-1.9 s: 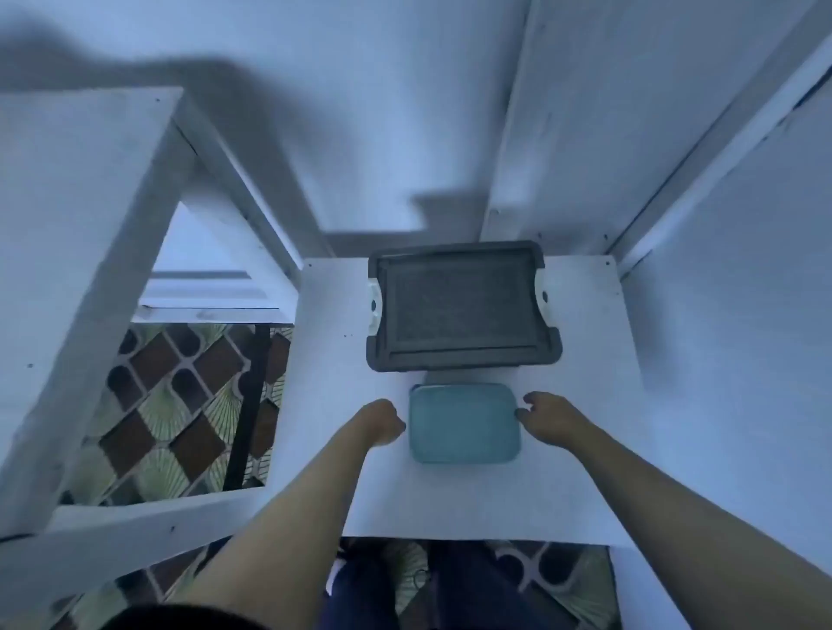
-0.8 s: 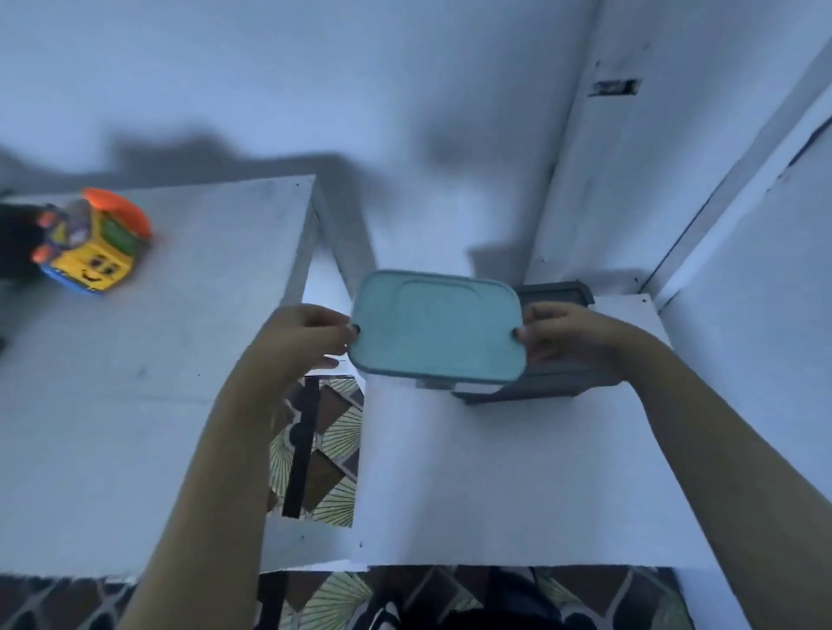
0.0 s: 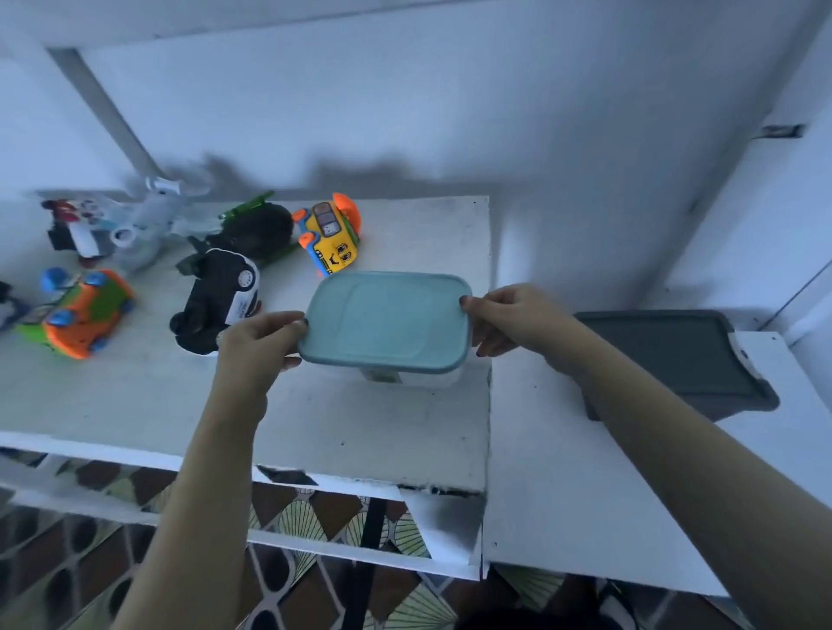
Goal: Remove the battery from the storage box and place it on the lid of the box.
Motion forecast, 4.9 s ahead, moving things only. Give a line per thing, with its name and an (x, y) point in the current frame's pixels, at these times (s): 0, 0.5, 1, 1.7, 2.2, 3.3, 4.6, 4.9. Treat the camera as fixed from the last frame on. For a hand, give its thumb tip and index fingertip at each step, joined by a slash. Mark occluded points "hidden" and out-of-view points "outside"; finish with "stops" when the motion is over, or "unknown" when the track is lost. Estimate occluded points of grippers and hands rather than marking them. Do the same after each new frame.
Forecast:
teal plastic lid: (386, 320) (377, 322) (376, 328) (373, 331) (362, 317) (405, 253) (412, 292) (397, 371)
clear plastic container: (390, 351) (348, 355) (326, 351) (326, 351) (326, 351) (326, 351) (375, 326) (378, 300)
left hand: (301, 324)/(306, 316) (296, 320)/(298, 314) (350, 375)/(313, 310) (342, 371)/(317, 313) (346, 372)/(307, 306) (354, 366)/(312, 294) (334, 352)/(322, 340) (328, 329)/(327, 297)
right hand: (459, 297)/(466, 328) (446, 300)/(470, 299) (330, 275)/(350, 276) (314, 283)/(327, 285) (313, 247)/(315, 255) (415, 136)/(438, 155) (478, 286)/(468, 286) (447, 335)/(442, 335)

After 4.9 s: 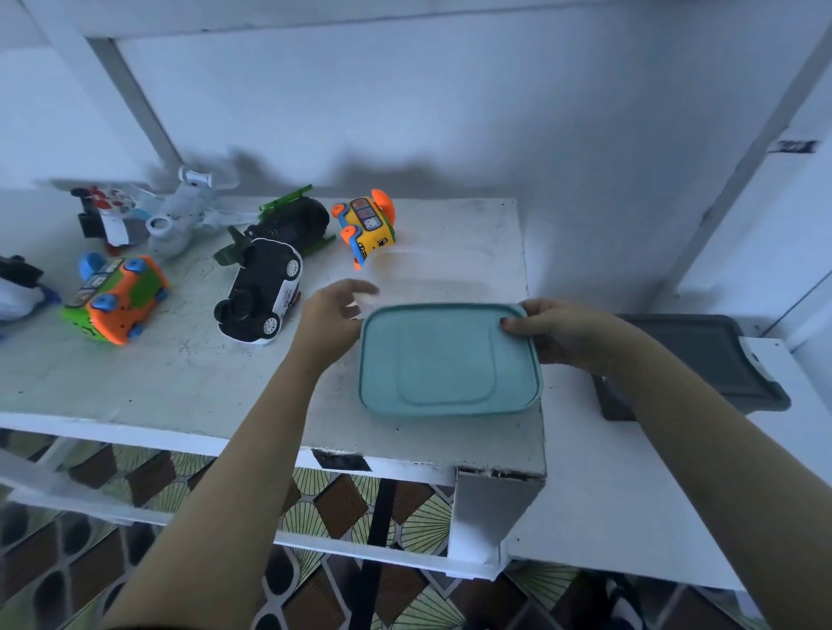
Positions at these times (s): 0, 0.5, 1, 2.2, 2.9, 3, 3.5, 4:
teal plastic lid: (449, 360) (424, 399) (420, 397) (420, 397) hidden hidden hidden hidden
dark gray storage box lid: (693, 360) (693, 360) (693, 360) (693, 360) (677, 361) (676, 362) (669, 370) (666, 369)
left hand: (374, 319)/(374, 288) (359, 362)/(353, 364) (346, 291)/(350, 297) (689, 342)/(674, 331) (620, 357)/(602, 357) (612, 357)/(605, 360) (597, 363)/(601, 373) (607, 358)/(604, 362)
right hand: (497, 327)/(492, 326) (476, 369)/(495, 357) (489, 297)/(494, 312) (719, 365)/(728, 374) (760, 361)/(779, 369) (767, 362)/(781, 369) (773, 375)/(779, 379) (768, 367)/(765, 368)

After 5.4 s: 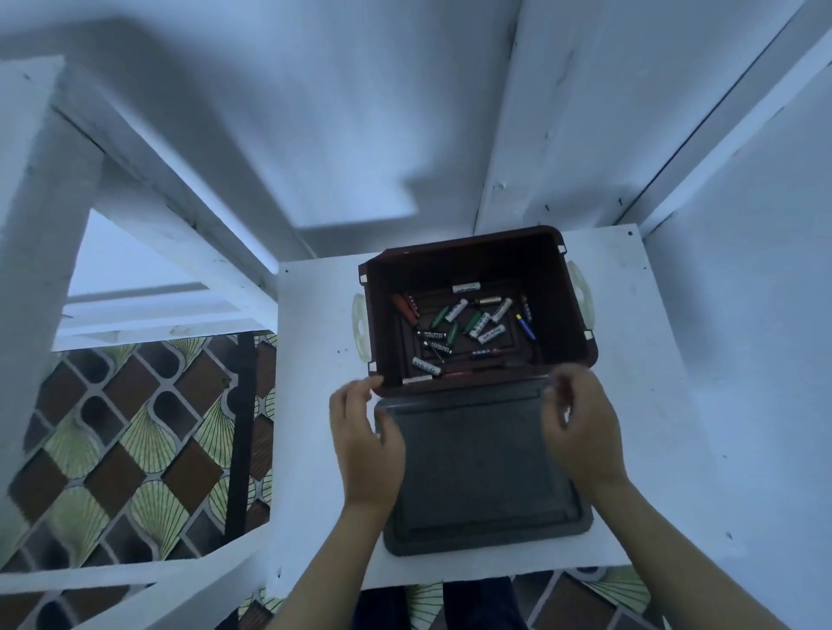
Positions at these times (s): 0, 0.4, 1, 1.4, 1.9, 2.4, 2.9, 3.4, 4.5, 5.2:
bunch of batteries, mostly white: (442, 325) (452, 310) (442, 319) (445, 318) (454, 299) (458, 300) (455, 302) (457, 330) (449, 306) (240, 279)
bunch of batteries, mostly green: (486, 325) (483, 323) (490, 312) (484, 313) (490, 293) (503, 292) (509, 297) (512, 298) (511, 294) (332, 283)
left hand: (375, 407)/(378, 379) (446, 337)/(445, 293) (467, 334)/(455, 290) (458, 322)/(439, 321) (454, 320)/(463, 304) (467, 294)/(456, 293) (472, 282)/(442, 291) (492, 328)/(451, 299) (452, 312)/(444, 302) (235, 272)/(243, 288)
right hand: (549, 390)/(549, 380) (474, 351)/(475, 285) (470, 324)/(477, 316) (485, 353)/(481, 321) (484, 296)/(488, 280) (496, 294)/(500, 284) (501, 298)/(505, 291) (503, 299)/(506, 291) (501, 293)/(501, 283) (297, 276)/(279, 278)

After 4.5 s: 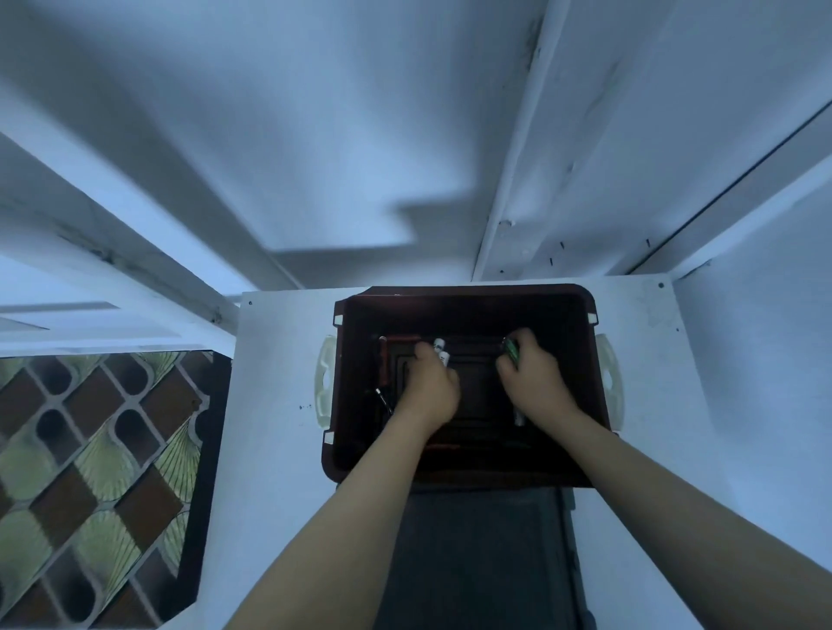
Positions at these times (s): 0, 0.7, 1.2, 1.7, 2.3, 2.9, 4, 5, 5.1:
bunch of batteries, mostly white: (438, 359) (29, 425) hidden hidden hidden hidden hidden hidden hidden
bunch of batteries, mostly green: (514, 353) (232, 400) hidden hidden hidden hidden hidden hidden hidden
left hand: (440, 369)/(432, 354) outside unknown
right hand: (501, 353)/(501, 338) (148, 403)/(115, 407) unknown

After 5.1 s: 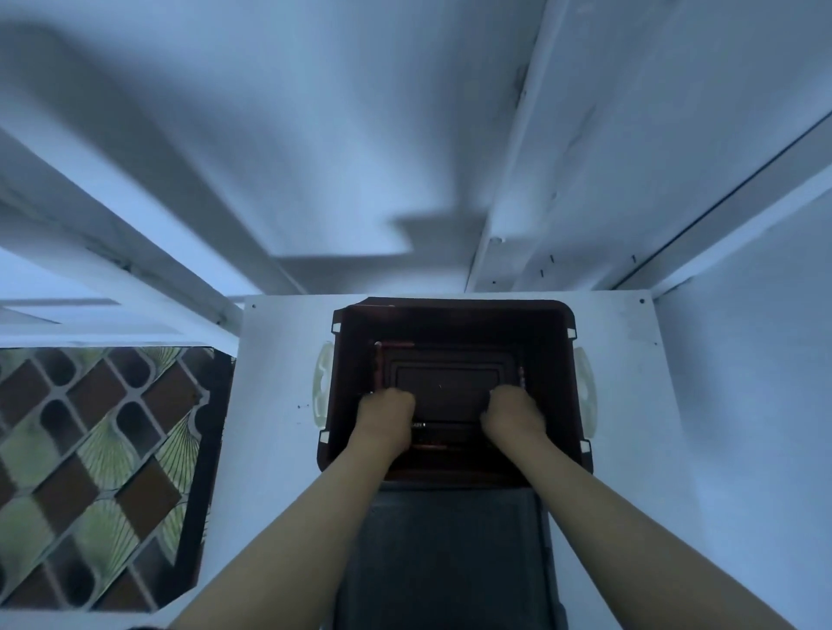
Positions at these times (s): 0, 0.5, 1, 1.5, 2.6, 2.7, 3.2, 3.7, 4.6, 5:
bunch of black batteries: (400, 416) (398, 419) (411, 405) (391, 420) (384, 411) (385, 411) (412, 400) (425, 424) (411, 426) (432, 424)
bunch of mixed batteries: (511, 407) (489, 380) (490, 380) (467, 398) (486, 399) (490, 392) (493, 406) (517, 393) (520, 412) (520, 416)
left hand: (397, 420)/(400, 409) (402, 420)/(401, 415) (402, 407)/(415, 401) (386, 414)/(393, 411) (386, 422)/(384, 427) (384, 420)/(386, 427) (434, 412)/(425, 412) (421, 422)/(429, 423) (431, 438)/(412, 428) (441, 432)/(433, 424)
right hand: (496, 411)/(494, 409) (478, 367)/(473, 380) (476, 371)/(488, 375) (442, 404)/(457, 411) (460, 379)/(466, 396) (457, 403)/(479, 412) (470, 415)/(483, 420) (510, 392)/(512, 354) (523, 411)/(518, 418) (521, 416)/(513, 428)

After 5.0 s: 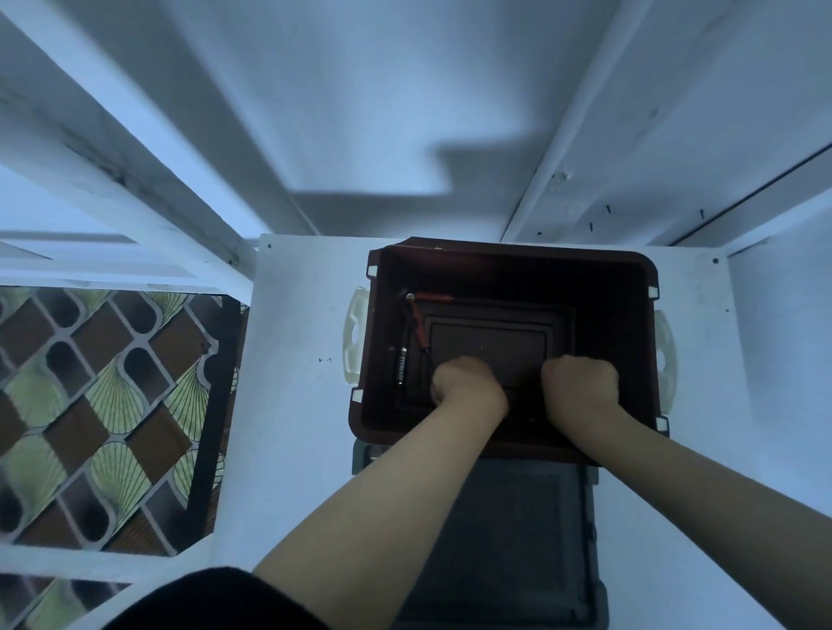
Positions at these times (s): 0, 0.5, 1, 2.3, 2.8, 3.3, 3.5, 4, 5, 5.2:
bunch of black batteries: (468, 387) (487, 380) (416, 361) (418, 367) (416, 368) (415, 374) (413, 376) (403, 326) (325, 359) (251, 352)
bunch of mixed batteries: (572, 383) (569, 381) (509, 352) (484, 325) (485, 318) (481, 329) (483, 321) (449, 326) (467, 351) (441, 385)
red-handled screwdriver: (434, 297) (434, 297) (434, 297) (470, 301) (470, 300) (470, 296) (465, 290) (439, 314) (451, 308) (420, 309)
red-handled screwdriver: (419, 325) (419, 325) (419, 325) (419, 325) (419, 325) (419, 325) (419, 325) (425, 321) (438, 314) (400, 315)
left hand: (479, 397)/(468, 387) (498, 381)/(486, 393) (432, 352)/(424, 343) (416, 354)/(427, 349) (416, 359)/(427, 357) (420, 374)/(424, 370) (419, 375)/(422, 373) (407, 325)/(394, 337) (325, 352)/(319, 386) (254, 338)/(251, 381)
right hand: (572, 383)/(565, 397) (565, 386)/(555, 387) (495, 332)/(494, 342) (470, 314)/(481, 302) (455, 294)/(506, 302) (488, 294)/(447, 299) (485, 283)/(436, 290) (435, 326)/(431, 336) (436, 323)/(442, 346) (400, 330)/(398, 365)

